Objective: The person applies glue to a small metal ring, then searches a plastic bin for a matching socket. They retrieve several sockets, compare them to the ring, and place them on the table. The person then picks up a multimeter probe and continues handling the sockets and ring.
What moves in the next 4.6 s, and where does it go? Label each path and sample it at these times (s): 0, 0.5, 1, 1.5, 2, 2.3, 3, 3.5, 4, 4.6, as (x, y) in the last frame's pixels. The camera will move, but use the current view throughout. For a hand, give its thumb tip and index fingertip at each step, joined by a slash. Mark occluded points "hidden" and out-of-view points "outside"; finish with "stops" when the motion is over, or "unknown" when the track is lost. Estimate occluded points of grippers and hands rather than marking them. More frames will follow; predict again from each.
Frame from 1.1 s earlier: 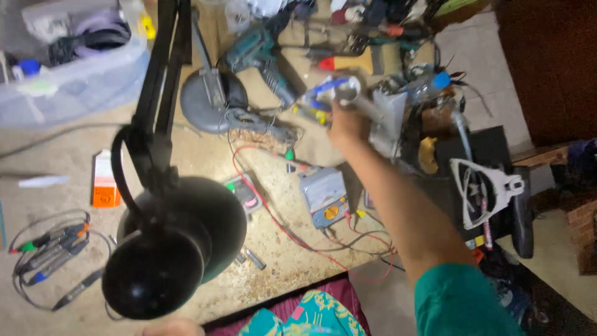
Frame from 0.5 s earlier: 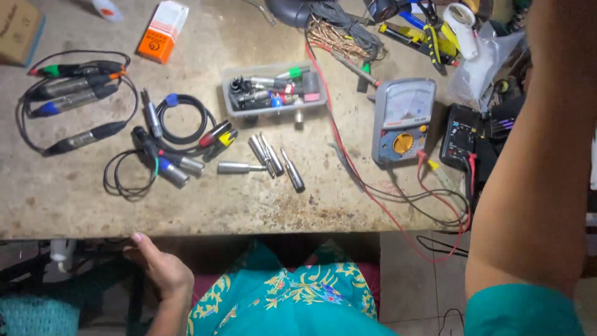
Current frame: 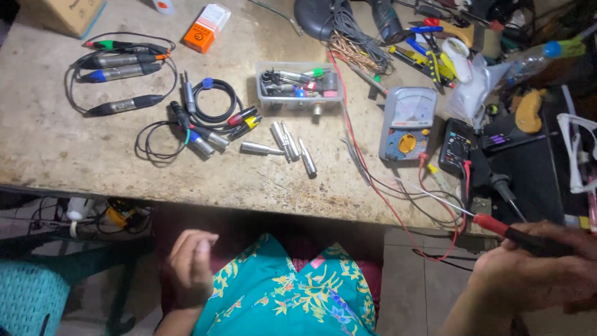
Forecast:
red and black screwdriver: (491, 224) (352, 176) (363, 165) (377, 163) stops
silver metal jack adapter: (308, 160) (308, 160) (308, 160) (308, 160) (296, 140) (305, 147) (317, 142) (311, 152) stops
silver metal jack adapter: (259, 149) (259, 149) (264, 150) (269, 148) (261, 144) (255, 142) (243, 137) stops
silver metal jack adapter: (280, 139) (280, 139) (280, 139) (280, 139) (280, 139) (280, 139) (260, 137) stops
silver metal jack adapter: (291, 143) (291, 143) (291, 143) (291, 143) (289, 138) (289, 135) (285, 140) (277, 138) stops
left hand: (206, 240)/(218, 240) (261, 152)/(265, 137) (262, 155)/(259, 141) (269, 150)/(267, 137) (253, 124)/(250, 114) (264, 107)/(255, 89) (300, 149)/(286, 131) (298, 136)/(305, 137) (295, 140)/(301, 141) (293, 139)/(300, 138)
right hand: (586, 254)/(558, 237) (354, 196)/(356, 189) (366, 176)/(365, 170) (318, 167)/(325, 147) (295, 136)/(300, 118) (335, 103)/(339, 95) (319, 155)/(326, 145) (314, 164)/(323, 151) (312, 166)/(319, 156) (315, 164)/(324, 150)

